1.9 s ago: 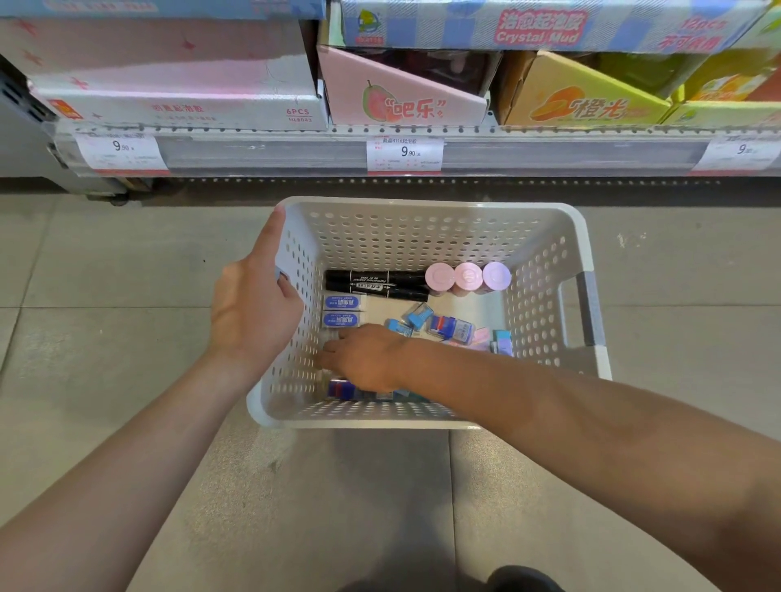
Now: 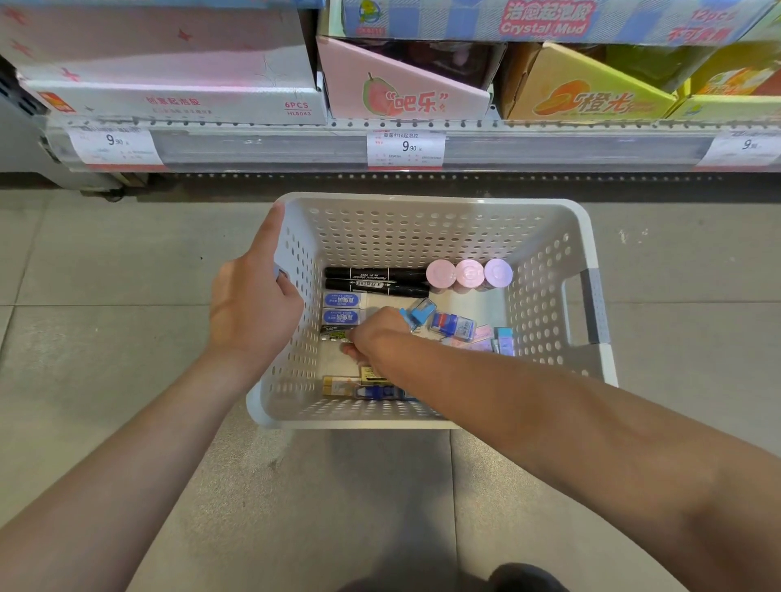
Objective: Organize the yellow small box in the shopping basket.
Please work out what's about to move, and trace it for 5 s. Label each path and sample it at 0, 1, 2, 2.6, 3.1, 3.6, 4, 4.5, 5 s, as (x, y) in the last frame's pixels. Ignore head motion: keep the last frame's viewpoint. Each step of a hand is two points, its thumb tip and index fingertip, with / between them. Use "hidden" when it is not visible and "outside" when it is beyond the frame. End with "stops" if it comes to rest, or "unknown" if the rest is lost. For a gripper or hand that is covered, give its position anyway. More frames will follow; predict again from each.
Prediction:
green and black eraser: hidden hidden (376, 331) (340, 349) stops
small yellow box: hidden hidden (495, 369) (495, 369) (495, 369) (495, 369) (495, 369) (511, 379) (508, 388)
right hand: (355, 340)/(360, 337) (394, 334)/(376, 318) (362, 326)/(354, 321) (333, 360)/(352, 340) (356, 350)/(355, 333) (353, 355)/(348, 347) (469, 351)/(454, 346) (485, 393)/(468, 359) (481, 383)/(469, 357)

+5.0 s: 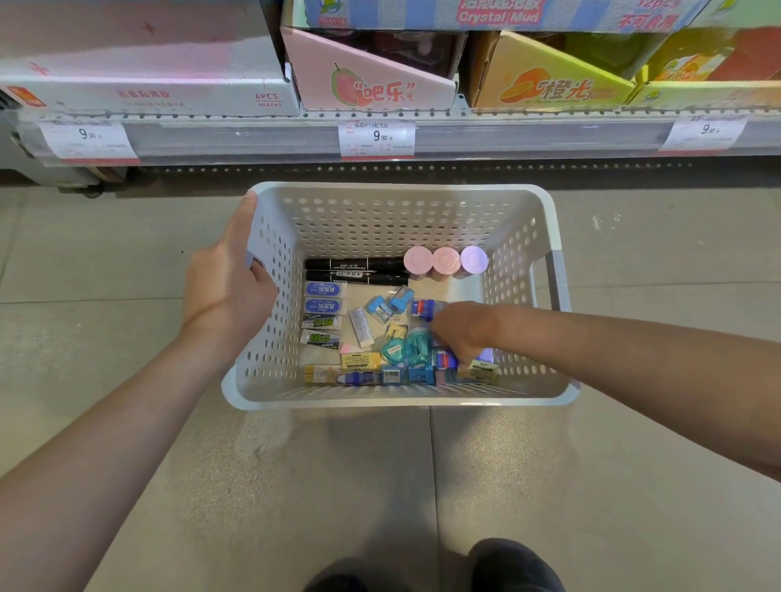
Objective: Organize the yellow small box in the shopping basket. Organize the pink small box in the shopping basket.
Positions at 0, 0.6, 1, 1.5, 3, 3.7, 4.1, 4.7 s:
small yellow box: (483, 370) (487, 359) (457, 358) stops
right hand: (459, 367)/(448, 342) (479, 349)/(473, 331) (451, 355)/(469, 363) (447, 341)/(438, 329) (333, 304)/(346, 294) (328, 339)/(335, 309) (329, 303)/(329, 306) (326, 333)/(317, 331)

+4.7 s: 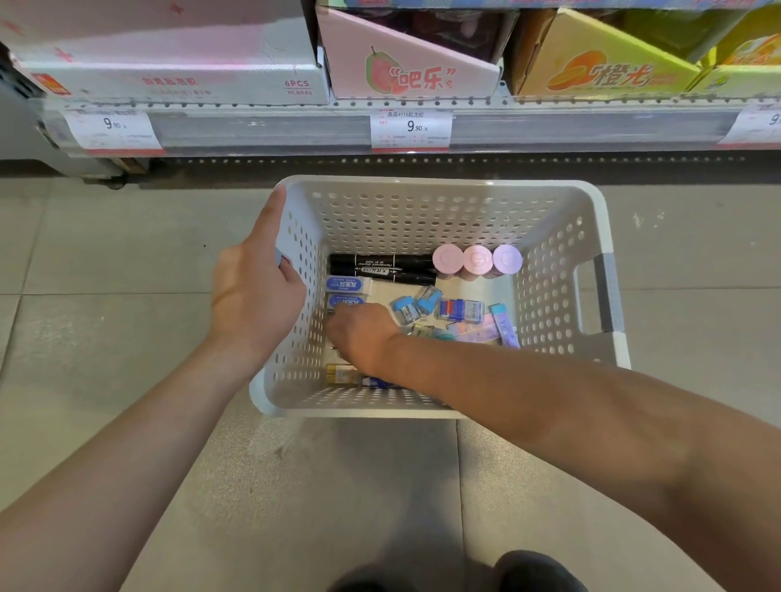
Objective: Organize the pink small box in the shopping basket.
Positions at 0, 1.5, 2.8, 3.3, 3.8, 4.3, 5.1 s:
green and black eraser: hidden hidden (377, 300) (384, 279) (348, 316) (343, 319) (342, 320)
right hand: (350, 332)/(340, 330) (355, 344)/(370, 326) (379, 304)/(369, 304) (377, 305)/(374, 290) (360, 327)/(365, 314) (361, 312)/(358, 307) (400, 358)/(383, 351)

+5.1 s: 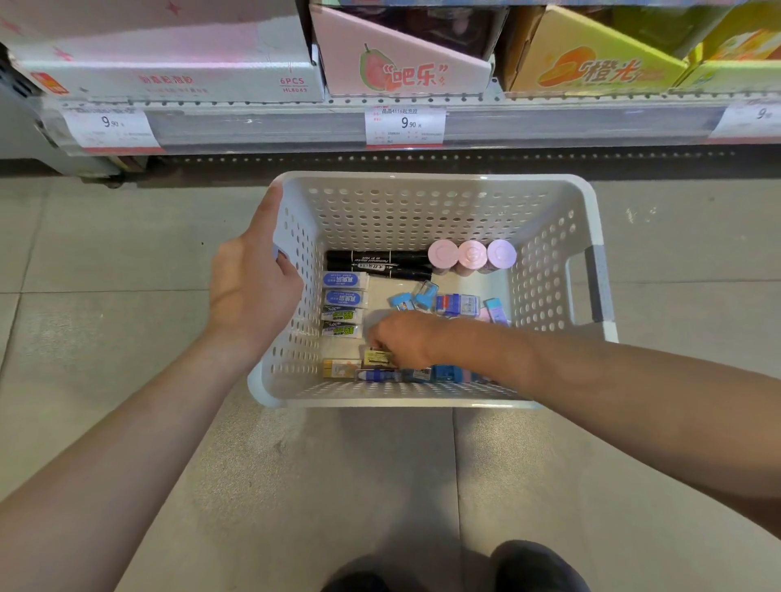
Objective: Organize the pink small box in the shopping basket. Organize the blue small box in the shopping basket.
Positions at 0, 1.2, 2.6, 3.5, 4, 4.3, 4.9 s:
small yellow box: (379, 358) (372, 330) hidden (340, 350) stops
small yellow box: (340, 369) (340, 369) (340, 370) (340, 336) (330, 362) (336, 369) (341, 369)
right hand: (397, 352)/(380, 346) (374, 323)/(368, 314) (347, 352)/(311, 354) (345, 318)/(345, 316) (340, 360)/(341, 352) (357, 359)/(355, 356) (413, 324)/(397, 329)

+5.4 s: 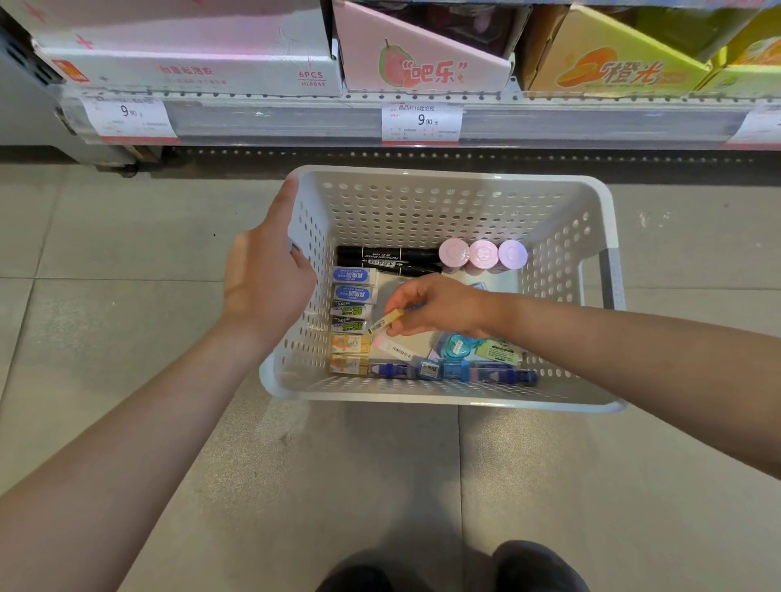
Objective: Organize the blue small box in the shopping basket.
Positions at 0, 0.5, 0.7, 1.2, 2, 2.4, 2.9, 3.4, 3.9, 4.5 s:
small yellow box: (386, 321) (372, 334) (351, 342) stops
small yellow box: (499, 353) hidden hidden hidden hidden (440, 319) (399, 342) (348, 361) stops
right hand: (394, 333)/(385, 323) (379, 345)/(376, 327) (358, 349)/(369, 327) (358, 334)/(370, 339) (487, 355)/(488, 337) (437, 319)/(422, 312) (388, 331)/(386, 340) (351, 352)/(368, 327) (354, 356)/(371, 331) (354, 364)/(368, 345)

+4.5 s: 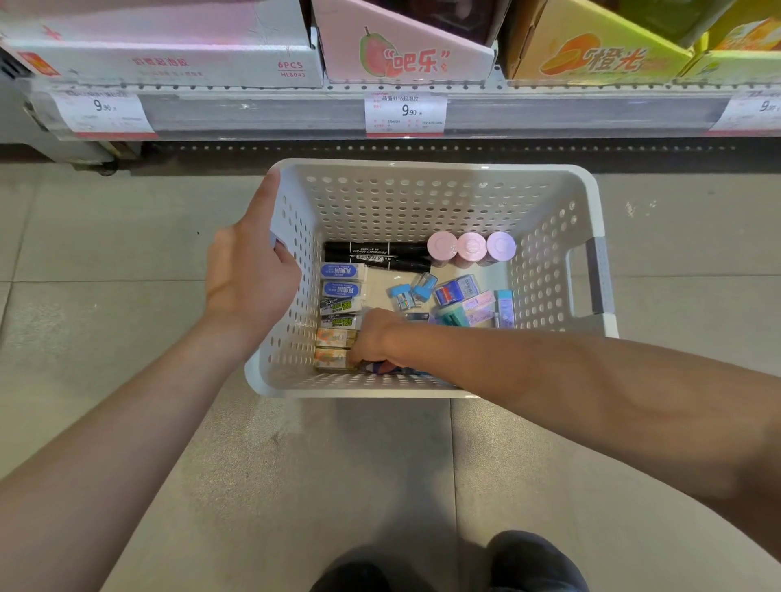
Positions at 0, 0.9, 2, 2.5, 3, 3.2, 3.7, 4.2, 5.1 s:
small dark blue box: (382, 365) (382, 365) (406, 367) (399, 346) (390, 321) (384, 334) (392, 345) (382, 351) (382, 361)
small dark blue box: (455, 290) (455, 290) (455, 290) (455, 290) (455, 290) (455, 290) (455, 290) (455, 290) (433, 291)
right hand: (344, 360)/(358, 341) (417, 313)/(405, 316) (373, 368)/(365, 341) (400, 339)/(401, 325) (376, 298)/(361, 311) (383, 322)/(378, 308) (376, 325)/(383, 321) (394, 345)/(388, 328) (454, 294)/(440, 291)

